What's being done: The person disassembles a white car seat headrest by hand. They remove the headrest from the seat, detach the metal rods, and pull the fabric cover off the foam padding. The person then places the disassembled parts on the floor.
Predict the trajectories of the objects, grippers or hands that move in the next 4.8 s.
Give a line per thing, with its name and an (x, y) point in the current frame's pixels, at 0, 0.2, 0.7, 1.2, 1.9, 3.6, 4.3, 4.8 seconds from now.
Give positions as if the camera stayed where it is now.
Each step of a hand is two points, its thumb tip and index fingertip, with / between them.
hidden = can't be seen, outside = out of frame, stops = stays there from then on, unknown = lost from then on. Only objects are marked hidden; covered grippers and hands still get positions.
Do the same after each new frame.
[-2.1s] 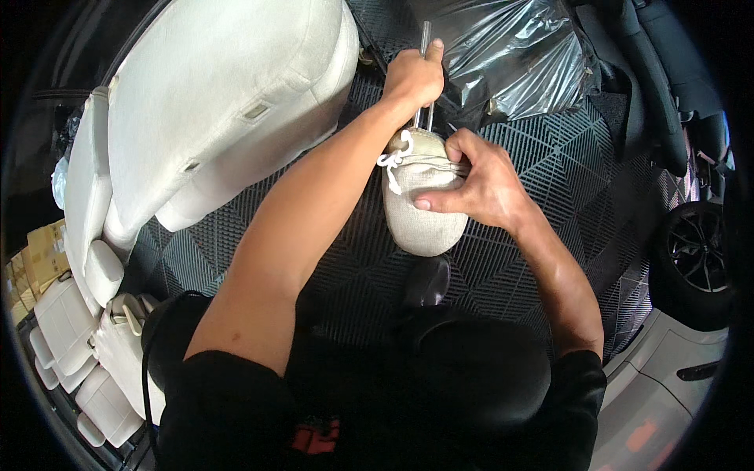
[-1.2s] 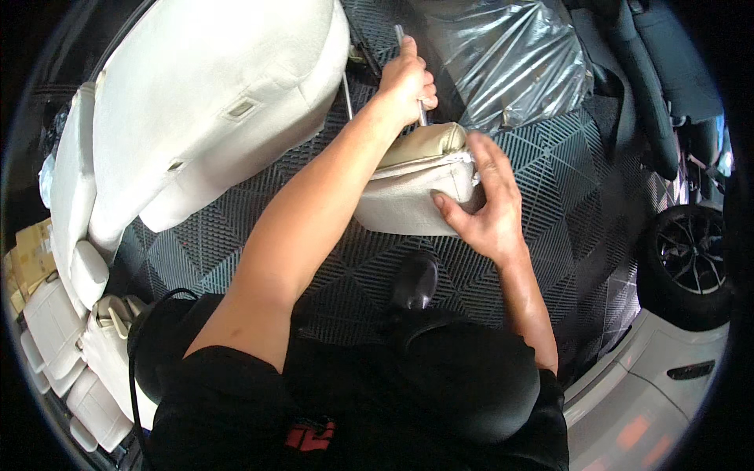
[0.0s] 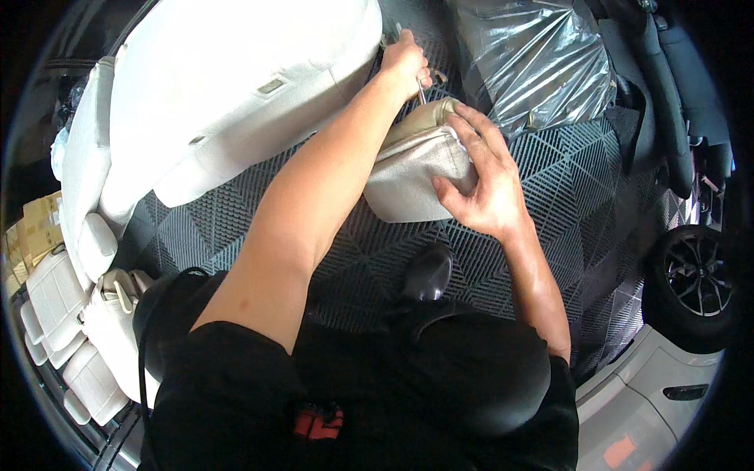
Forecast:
beige leather headrest with metal rods: (410, 132) (412, 136) (411, 151) (411, 160) (417, 161) (396, 118) (389, 125) (378, 111)
white fabric headrest cover: (415, 179) (419, 183) (421, 197) (413, 206) (412, 205) (404, 172) (390, 186) (378, 168)
left hand: (405, 28)/(421, 51) (414, 51)/(425, 73) (424, 62)/(434, 81) (433, 60)/(441, 81) (436, 69)/(449, 89) (393, 27)/(394, 48) (394, 29)/(392, 48) (375, 27)/(380, 49)
right hand: (444, 175)/(454, 117) (451, 164)/(467, 117) (436, 178)/(468, 151) (435, 175)/(470, 185) (431, 203)/(444, 172) (422, 168)/(430, 121) (396, 160)/(432, 155) (380, 182)/(398, 114)

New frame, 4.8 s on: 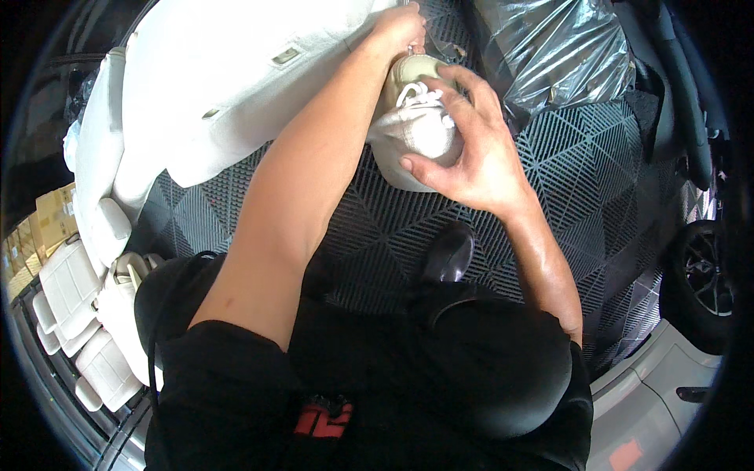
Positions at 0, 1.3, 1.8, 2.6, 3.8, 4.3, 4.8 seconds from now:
beige leather headrest with metal rods: (415, 85) (435, 99) (435, 140) (457, 173) (464, 204) (472, 217) (506, 152)
white fabric headrest cover: (412, 141) (442, 155) (464, 201) (500, 254) (499, 284) (499, 296) (551, 220)
left hand: (411, 7)/(417, 27) (435, 0)/(452, 31) outside (534, 82)/(568, 75) (572, 69)/(582, 121) (546, 67)/(543, 129) outside/(544, 28)
right hand: (416, 151)/(437, 84) (511, 139)/(459, 127) (548, 160)/(522, 124) (631, 195)/(585, 125) (597, 255)/(595, 182) (609, 300)/(583, 217) (656, 161)/(616, 110)

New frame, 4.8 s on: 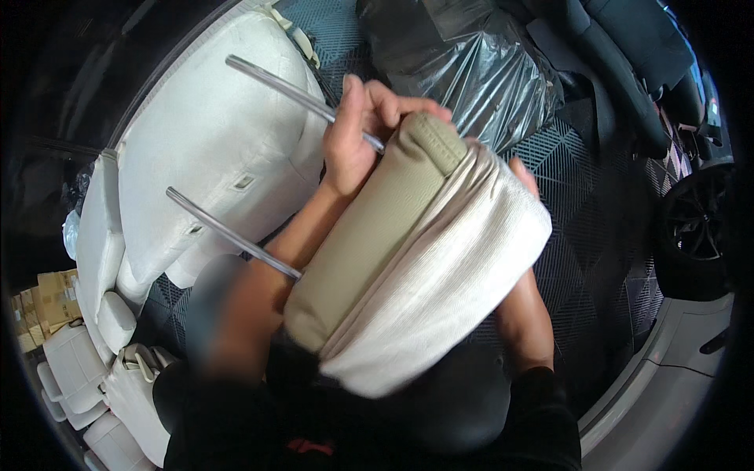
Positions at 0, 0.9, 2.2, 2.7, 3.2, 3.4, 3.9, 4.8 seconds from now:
beige leather headrest with metal rods: (383, 235) (395, 250) (407, 250) (419, 275) (415, 286) (411, 292) (409, 294) (374, 229)
white fabric headrest cover: (448, 271) (474, 301) (488, 303) (482, 331) (464, 350) (460, 355) (456, 365) (438, 359)
left hand: (340, 80)/(388, 117) (266, 126)/(432, 147) (270, 108)/(437, 151) (310, 117)/(421, 175) (299, 136)/(402, 194) (313, 131)/(401, 196) (300, 138)/(393, 202) (257, 113)/(308, 130)
right hand: (542, 168)/(479, 149) (554, 133)/(466, 156) (578, 189)/(491, 173) (566, 257)/(516, 236) (564, 311)/(519, 281) (566, 317)/(521, 289) (550, 341)/(518, 303) (509, 340)/(513, 323)

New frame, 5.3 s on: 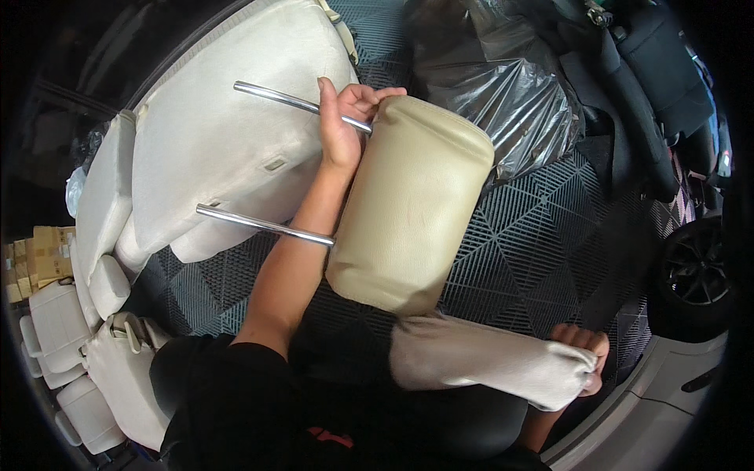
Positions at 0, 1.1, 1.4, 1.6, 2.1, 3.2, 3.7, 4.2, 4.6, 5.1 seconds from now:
beige leather headrest with metal rods: (409, 206) (433, 239) (429, 246) stops
white fabric headrest cover: (489, 359) (562, 290) (564, 284) (547, 243) (505, 225) (497, 225) (517, 228) (509, 228) (488, 213) (482, 193)
left hand: (314, 80)/(374, 99) (372, 218)/(375, 225) (332, 302)/(311, 298) (480, 256)/(472, 280) (495, 221)/(488, 195) (489, 220)/(484, 185) (498, 232)/(511, 195) (490, 219)/(494, 199) (482, 156)/(457, 162) (414, 58)/(456, 79)
right hand: (583, 383)/(583, 363) (590, 315)/(598, 301) (604, 308)/(615, 291) (599, 267)/(604, 249) (576, 267)/(540, 252) (554, 241)/(544, 220) (561, 242)/(544, 235) (573, 231)/(552, 225) (596, 231)/(552, 222) (551, 193)/(535, 171)

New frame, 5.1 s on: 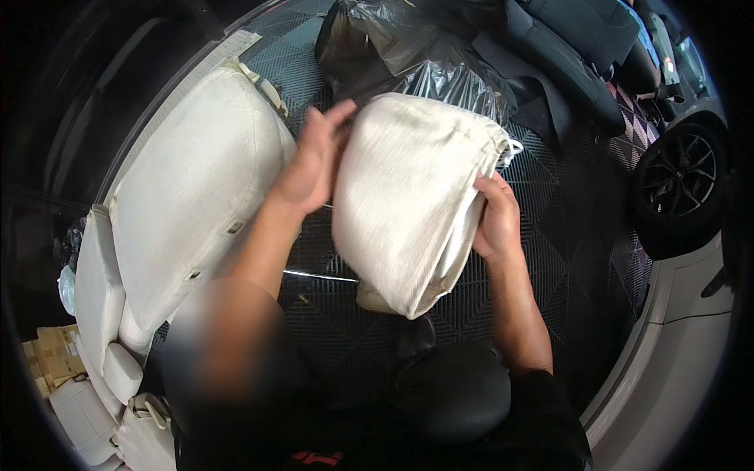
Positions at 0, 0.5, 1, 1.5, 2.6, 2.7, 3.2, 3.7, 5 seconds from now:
white fabric headrest cover: (415, 198) (389, 187) (417, 179) (455, 27) (445, 52) stops
car seat with white fabric cover: (198, 194) (198, 194) (198, 194) (198, 194) (164, 219) (165, 218) (177, 195) (159, 168) (144, 171)
left hand: (307, 107)/(358, 106) (381, 162)/(376, 156) (384, 192)/(364, 196) (279, 145)/(268, 154) (139, 295)/(140, 301) (125, 259)/(118, 259) (157, 194)/(144, 185) (166, 219)/(154, 210) (144, 199)/(141, 195)
right hand: (475, 174)/(457, 159) (428, 194)/(428, 203) (460, 197)/(456, 192) (493, 39)/(491, 39) (260, 146)/(269, 112) (225, 133)/(233, 104) (214, 83)/(226, 65) (224, 105)/(236, 87) (223, 85)/(232, 81)

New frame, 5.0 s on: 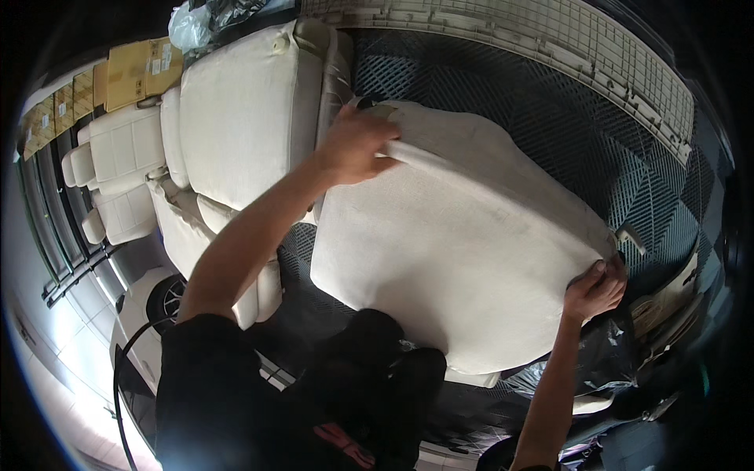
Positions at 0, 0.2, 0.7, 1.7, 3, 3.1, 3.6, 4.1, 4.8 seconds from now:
car seat with white fabric cover: (454, 247) (436, 255) (455, 263) (435, 255) (449, 269) (451, 270) (451, 261) (453, 263) (450, 252)
left hand: (414, 176)/(414, 156) (382, 187)/(384, 174) (385, 199)/(386, 173) (393, 201)/(396, 175) (391, 199)/(394, 173) (391, 198)/(393, 173) (392, 202)/(394, 177) stops
right hand: (602, 262)/(609, 258) (604, 264)/(612, 260) (519, 317)/(530, 315) (496, 227)/(510, 224) (571, 311)/(577, 297) (571, 312)/(576, 299) (535, 331)/(542, 322) (551, 312)/(573, 309) (581, 294)/(583, 308)

